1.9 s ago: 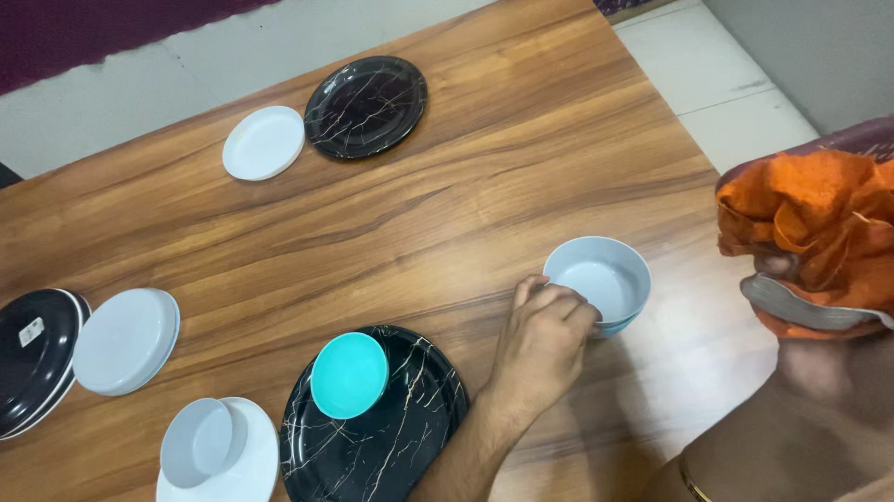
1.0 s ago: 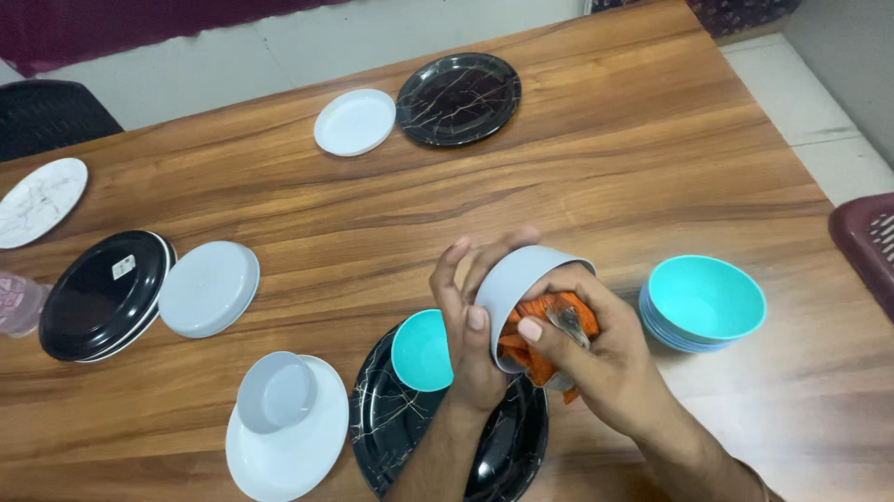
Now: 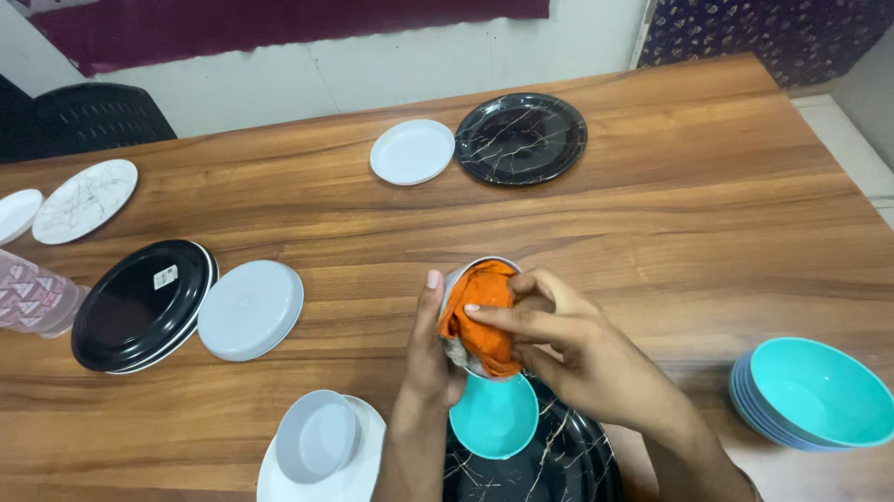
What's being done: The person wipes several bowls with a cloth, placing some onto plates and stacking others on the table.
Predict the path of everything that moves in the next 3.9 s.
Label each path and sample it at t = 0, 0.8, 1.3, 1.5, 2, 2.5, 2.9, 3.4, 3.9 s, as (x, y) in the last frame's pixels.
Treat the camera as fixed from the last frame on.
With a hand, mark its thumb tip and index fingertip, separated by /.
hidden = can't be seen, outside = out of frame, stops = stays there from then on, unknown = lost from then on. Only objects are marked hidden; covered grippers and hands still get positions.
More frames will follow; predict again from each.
orange and grey cloth: (482, 317) (478, 319) (479, 322) (476, 315) (470, 317) (517, 347) (511, 302) (515, 389) (512, 313)
left hand: (424, 278)/(488, 269) (432, 278)/(490, 280) (444, 277)/(486, 280) (434, 279)/(476, 282) (427, 277)/(479, 276) (470, 305)/(485, 271) (447, 292)/(492, 258) (449, 303)/(498, 276) (445, 299)/(480, 271)
right hand: (512, 358)/(471, 315) (489, 361)/(453, 321) (486, 347)/(486, 308) (479, 347)/(476, 308) (483, 375)/(448, 321) (506, 352)/(506, 335) (507, 316)/(495, 279) (492, 378)/(469, 342) (500, 340)/(488, 297)

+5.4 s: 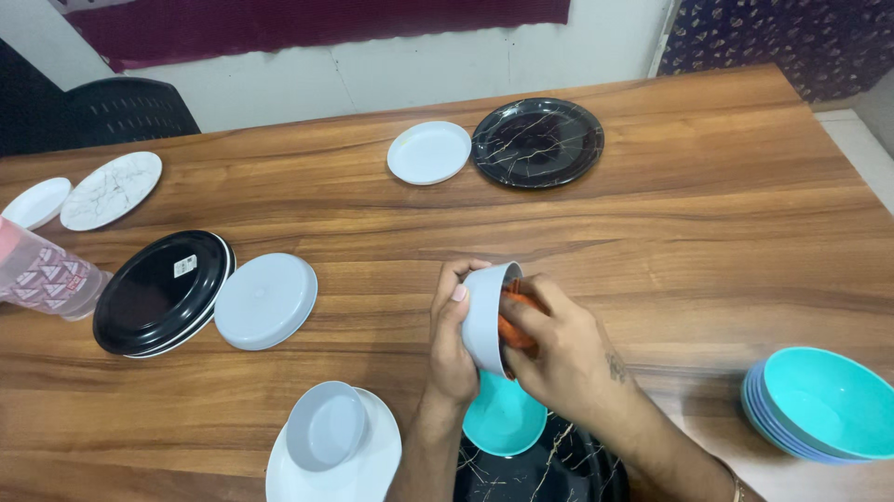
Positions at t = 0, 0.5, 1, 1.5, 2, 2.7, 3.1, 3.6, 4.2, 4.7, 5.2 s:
light grey bowl: (490, 317) (500, 304) (492, 311) (502, 315) (503, 317) (502, 311) (489, 311) (527, 323) (512, 300) (538, 322) (535, 328)
orange and grey cloth: (518, 318) (533, 286) (518, 306) (524, 309) (527, 335) (525, 297) (528, 328) (586, 315) (593, 283) (577, 277) (566, 300)
left hand: (456, 290)/(487, 270) (461, 285)/(491, 264) (458, 294)/(491, 273) (469, 286)/(507, 269) (471, 291)/(514, 274) (460, 284)/(495, 264) (445, 284)/(487, 257) (456, 272)/(487, 275) (496, 288)/(497, 305) (500, 301)/(512, 335) (502, 304)/(512, 331)
right hand: (509, 344)/(497, 300) (522, 308)/(516, 268) (510, 317)/(503, 283) (526, 317)/(511, 271) (516, 336)/(501, 294) (518, 315)/(510, 271) (512, 350)/(479, 288) (553, 381)/(525, 307) (572, 313)/(613, 250) (548, 289)/(556, 270) (521, 336)/(538, 305)

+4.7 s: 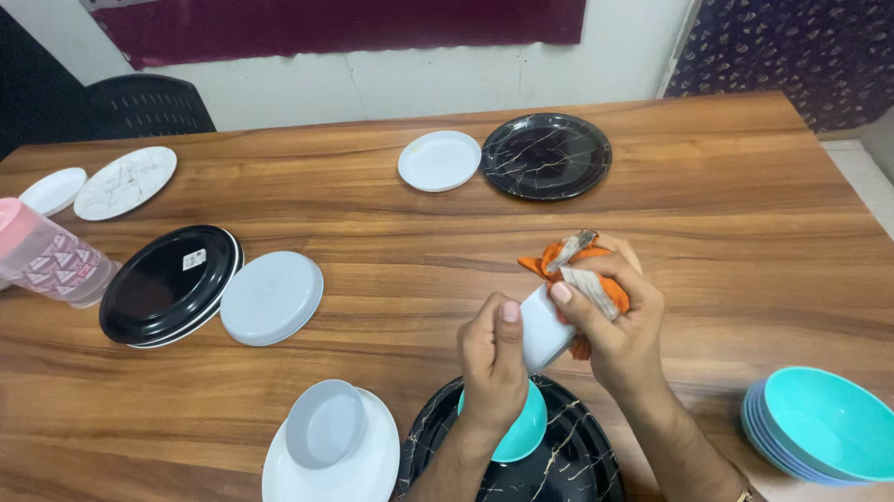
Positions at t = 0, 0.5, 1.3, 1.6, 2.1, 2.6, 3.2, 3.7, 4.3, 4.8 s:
light grey bowl: (545, 326) (542, 332) (523, 342) (536, 302) (541, 320) (568, 341) (522, 293) (545, 294) (509, 285) (516, 286)
orange and grey cloth: (584, 283) (574, 304) (573, 289) (600, 276) (595, 268) (611, 271) (596, 278) (570, 309) (559, 300) (557, 300)
left hand: (509, 304)/(518, 338) (511, 307)/(519, 333) (520, 323)/(540, 314) (471, 298)/(517, 292) (491, 306)/(538, 288) (538, 404)/(568, 307) (485, 339)/(536, 282) (486, 348)/(574, 312) (398, 310)/(522, 276) (424, 297)/(526, 275)
right hand: (556, 294)/(563, 276) (529, 337)/(546, 308) (542, 311)/(560, 280) (600, 271)/(591, 249) (562, 297)/(568, 268) (606, 283)/(609, 259) (600, 284)/(590, 256) (514, 352)/(525, 325) (523, 332)/(529, 303) (519, 340)/(521, 309)

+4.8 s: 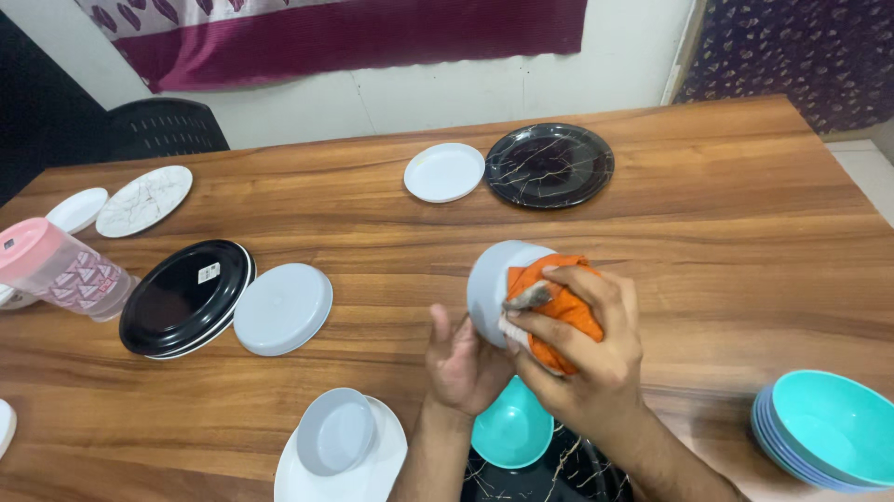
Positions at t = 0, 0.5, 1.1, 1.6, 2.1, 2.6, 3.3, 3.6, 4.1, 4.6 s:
light grey bowl: (514, 294) (523, 297) (514, 288) (504, 290) (520, 286) (474, 288) (503, 315) (507, 320) (511, 321) (503, 317)
orange and grey cloth: (552, 307) (563, 291) (582, 283) (573, 312) (577, 361) (562, 332) (510, 298) (512, 314) (514, 315) (503, 302)
left hand: (424, 307)/(523, 283) (473, 295)/(533, 276) (474, 309)/(521, 284) (541, 332)/(537, 291) (551, 379)/(429, 249) (423, 345)/(438, 247) (448, 288)/(499, 264) (467, 289)/(511, 273) (463, 288)/(514, 280) (454, 286)/(504, 275)
right hand: (516, 347)/(516, 317) (523, 327)/(525, 300) (546, 297)/(556, 266) (544, 313)/(554, 268) (579, 290)/(555, 274) (538, 314)/(537, 290) (513, 352)/(496, 302) (508, 361)/(492, 303) (500, 359)/(496, 317) (504, 361)/(484, 316)

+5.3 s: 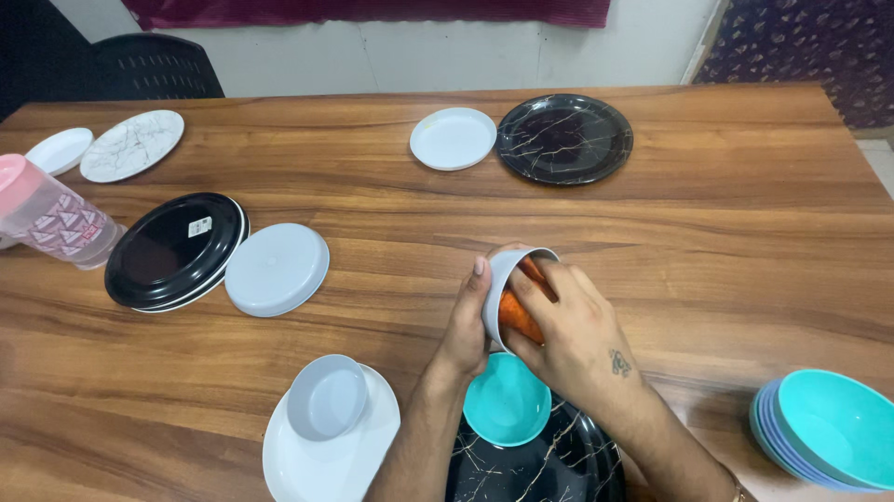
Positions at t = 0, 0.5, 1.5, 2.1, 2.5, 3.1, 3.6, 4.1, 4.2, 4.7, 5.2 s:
orange and grey cloth: (525, 301) (511, 298) (506, 296) (520, 295) (516, 291) (517, 294) (520, 293) (544, 334) (543, 339) (551, 324) (547, 301)
left hand: (477, 260)/(530, 252) (473, 260)/(520, 257) (463, 251)/(517, 252) (474, 252)/(527, 257) (467, 249)/(521, 252) (473, 251)/(525, 256) (473, 252)/(527, 256) (498, 274)/(533, 253) (500, 280)/(529, 252) (493, 282)/(537, 245) (492, 269)/(543, 253)
right hand: (510, 334)/(513, 272) (519, 316)/(504, 272) (508, 331)/(501, 292) (535, 333)/(512, 293) (529, 324)/(499, 293) (528, 323)/(502, 302) (522, 328)/(504, 302) (532, 327)/(534, 296) (541, 335)/(542, 316) (553, 333)/(537, 292) (518, 320)/(516, 307)

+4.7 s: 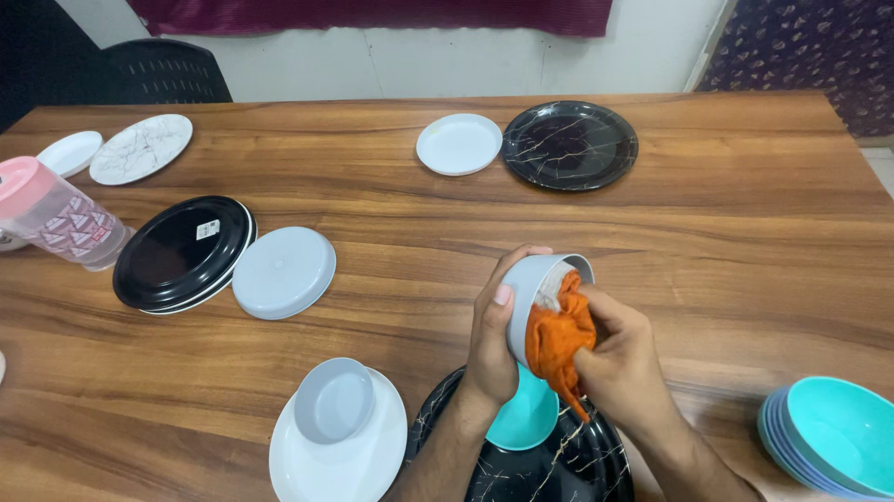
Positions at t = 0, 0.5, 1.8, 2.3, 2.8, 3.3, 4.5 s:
light grey bowl: (543, 308) (538, 315) (530, 305) (536, 309) (549, 332) (541, 313) (542, 298)
orange and grey cloth: (560, 333) (556, 309) (562, 290) (578, 331) (571, 386) hidden (565, 290)
left hand: (502, 289)/(547, 253) (501, 277)/(552, 261) (495, 279)/(533, 254) (507, 287)/(550, 264) (532, 292)/(555, 282) (535, 284)/(524, 256) (501, 271)/(548, 264)
right hand: (562, 342)/(546, 300) (527, 329)/(525, 315) (553, 302)/(556, 282) (589, 304)/(565, 302) (567, 381)/(544, 371) (550, 336)/(545, 304) (555, 294)/(567, 270)

